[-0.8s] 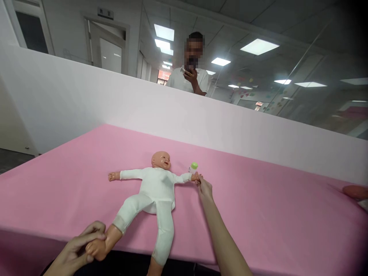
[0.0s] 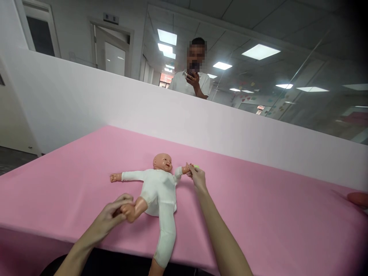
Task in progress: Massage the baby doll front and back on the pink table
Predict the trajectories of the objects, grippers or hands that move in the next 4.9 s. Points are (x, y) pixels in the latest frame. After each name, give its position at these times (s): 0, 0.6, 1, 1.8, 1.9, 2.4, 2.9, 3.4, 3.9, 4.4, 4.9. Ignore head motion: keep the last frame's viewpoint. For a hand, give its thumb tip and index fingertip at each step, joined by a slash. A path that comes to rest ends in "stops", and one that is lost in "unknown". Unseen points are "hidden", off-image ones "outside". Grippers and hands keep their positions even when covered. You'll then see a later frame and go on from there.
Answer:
left hand: (129, 212)/(135, 208) (107, 231)/(115, 221) (151, 190)/(156, 188) (110, 220)/(118, 212) (125, 208)/(131, 204) (145, 197)/(150, 192) (98, 243)/(107, 229) (151, 195)/(156, 191) (101, 239)/(110, 225) (133, 204)/(139, 199) (130, 215)/(136, 207)
right hand: (186, 164)/(188, 171) (194, 169)/(196, 175) (167, 166)/(171, 175) (192, 169)/(194, 174) (186, 164)/(187, 171) (175, 163)/(177, 171) (195, 176)/(198, 182) (166, 167)/(171, 176) (194, 175)/(197, 181) (180, 164)/(182, 172) (187, 165)/(189, 172)

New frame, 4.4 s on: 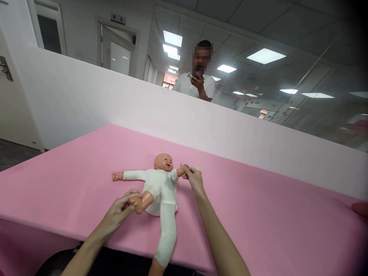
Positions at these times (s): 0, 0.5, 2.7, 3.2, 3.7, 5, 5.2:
left hand: (136, 204)/(141, 199) (133, 214)/(138, 206) (109, 212)/(110, 204) (121, 178)/(118, 181) (132, 166)/(127, 164) (131, 162)/(128, 163) (155, 167)/(152, 168)
right hand: (183, 165)/(185, 173) (189, 167)/(191, 174) (195, 234)/(191, 237) unknown

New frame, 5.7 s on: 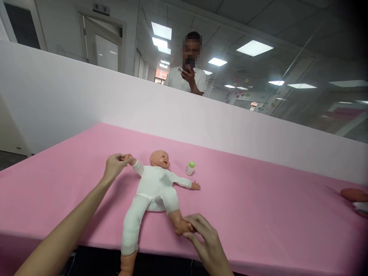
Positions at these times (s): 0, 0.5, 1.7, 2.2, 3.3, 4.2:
left hand: (134, 160)/(130, 161) (129, 161)/(126, 161) (118, 164)/(116, 167) (157, 167)/(155, 168) (153, 166)/(152, 165) (119, 163)/(116, 166)
right hand: (186, 229)/(181, 227) (188, 249)/(184, 240) unknown

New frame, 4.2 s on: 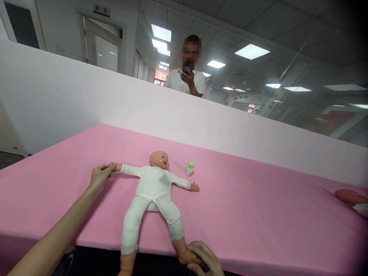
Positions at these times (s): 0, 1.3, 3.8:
left hand: (119, 163)/(116, 167) (120, 162)/(116, 166) (163, 164)/(153, 149)
right hand: (189, 258)/(185, 246) (187, 262)/(184, 249) (171, 168)/(161, 173)

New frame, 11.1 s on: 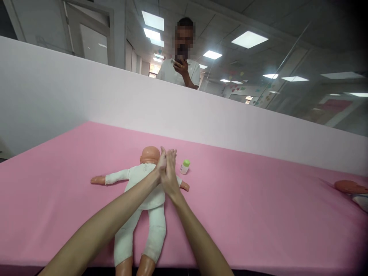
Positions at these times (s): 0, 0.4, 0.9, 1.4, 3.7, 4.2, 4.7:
left hand: (175, 151)/(179, 151) (149, 157)/(155, 151) (139, 165)/(155, 156) (142, 167)/(143, 170) (145, 186)/(144, 196) (143, 201)/(141, 211) (144, 169)/(144, 173)
right hand: (159, 160)/(167, 147) (128, 176)/(143, 153) (134, 173)/(143, 154) (156, 167)/(153, 169) (151, 188)/(149, 197) (154, 202)/(149, 210) (153, 167)/(149, 168)

